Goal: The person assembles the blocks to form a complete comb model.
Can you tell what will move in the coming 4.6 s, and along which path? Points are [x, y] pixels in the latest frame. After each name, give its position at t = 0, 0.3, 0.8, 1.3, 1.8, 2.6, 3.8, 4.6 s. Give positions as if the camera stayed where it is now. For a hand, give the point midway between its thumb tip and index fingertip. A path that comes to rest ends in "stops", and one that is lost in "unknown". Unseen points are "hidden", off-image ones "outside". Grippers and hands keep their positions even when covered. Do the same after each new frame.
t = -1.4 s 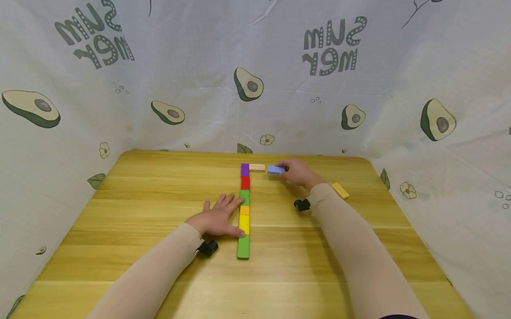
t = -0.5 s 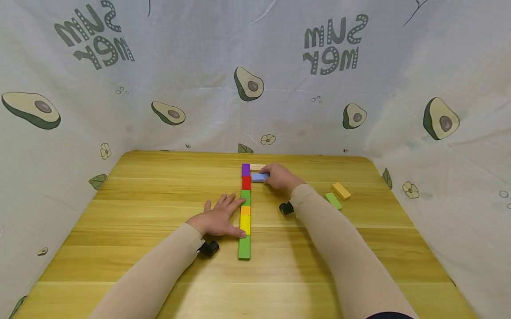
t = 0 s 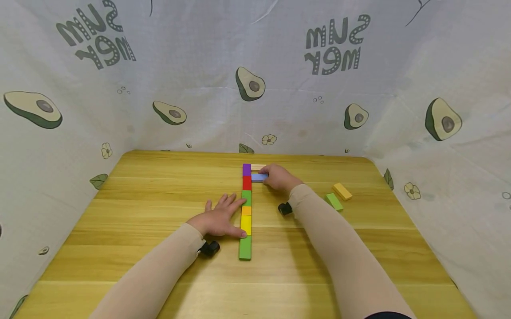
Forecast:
right hand: [270, 178] [270, 179] [270, 179] [271, 179] [293, 169] [351, 180] [355, 194] [356, 194]

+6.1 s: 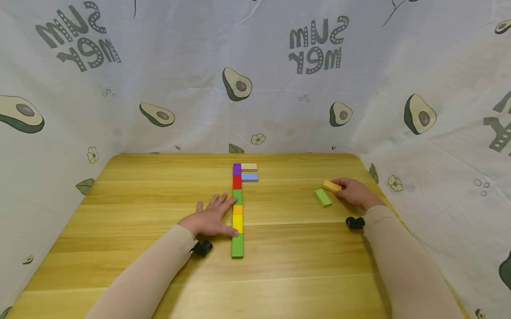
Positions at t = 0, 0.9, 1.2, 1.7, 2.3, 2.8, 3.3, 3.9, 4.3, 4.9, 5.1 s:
pale orange block: [332, 187] [287, 178] [271, 182] [260, 185] [254, 188] stops
right hand: [344, 188] [297, 181] [281, 185] [271, 186] [265, 189] [263, 190] stops

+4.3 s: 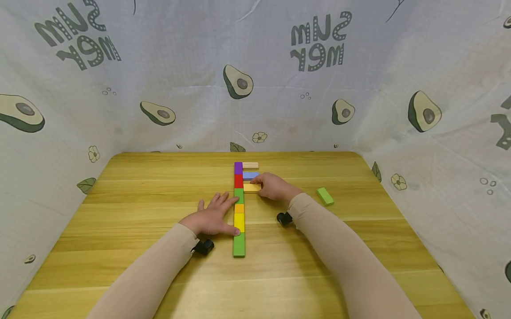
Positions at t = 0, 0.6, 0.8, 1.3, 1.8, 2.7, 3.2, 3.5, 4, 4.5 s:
right hand: [263, 190] [263, 190] [263, 190] [264, 188] [290, 176] [338, 195] [345, 201] [347, 203] stops

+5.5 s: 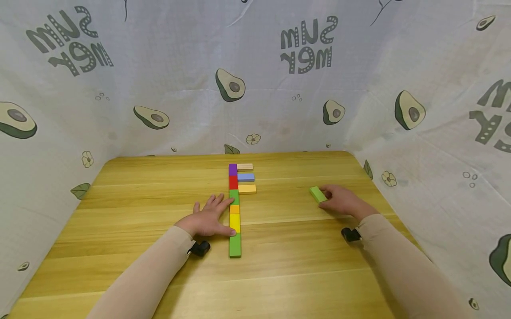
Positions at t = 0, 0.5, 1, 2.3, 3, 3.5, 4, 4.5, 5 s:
light green block: [319, 195] [317, 194] [315, 192] [267, 195] [255, 203] [251, 204] stops
right hand: [330, 198] [329, 197] [327, 194] [279, 198] [267, 204] [262, 206] stops

